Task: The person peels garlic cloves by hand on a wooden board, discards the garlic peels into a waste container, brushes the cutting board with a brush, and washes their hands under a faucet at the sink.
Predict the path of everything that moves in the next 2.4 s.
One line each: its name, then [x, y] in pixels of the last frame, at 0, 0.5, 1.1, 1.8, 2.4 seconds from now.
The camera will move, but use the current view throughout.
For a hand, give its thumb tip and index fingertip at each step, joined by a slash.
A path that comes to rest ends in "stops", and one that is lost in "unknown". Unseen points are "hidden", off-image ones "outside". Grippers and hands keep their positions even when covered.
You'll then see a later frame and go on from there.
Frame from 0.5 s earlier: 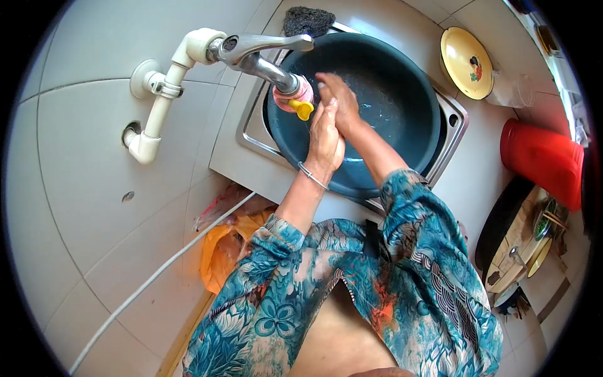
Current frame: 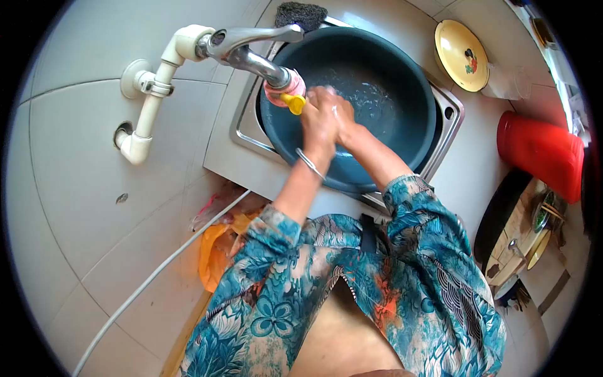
left hand: [322, 89]/[328, 90] [288, 75]/[302, 70] [305, 80]/[334, 65] [315, 105]/[341, 94] [276, 111]/[266, 95]
right hand: [310, 97]/[312, 97] [297, 47]/[274, 17] [287, 115]/[270, 94] [301, 127]/[307, 113] [428, 124]/[438, 111]

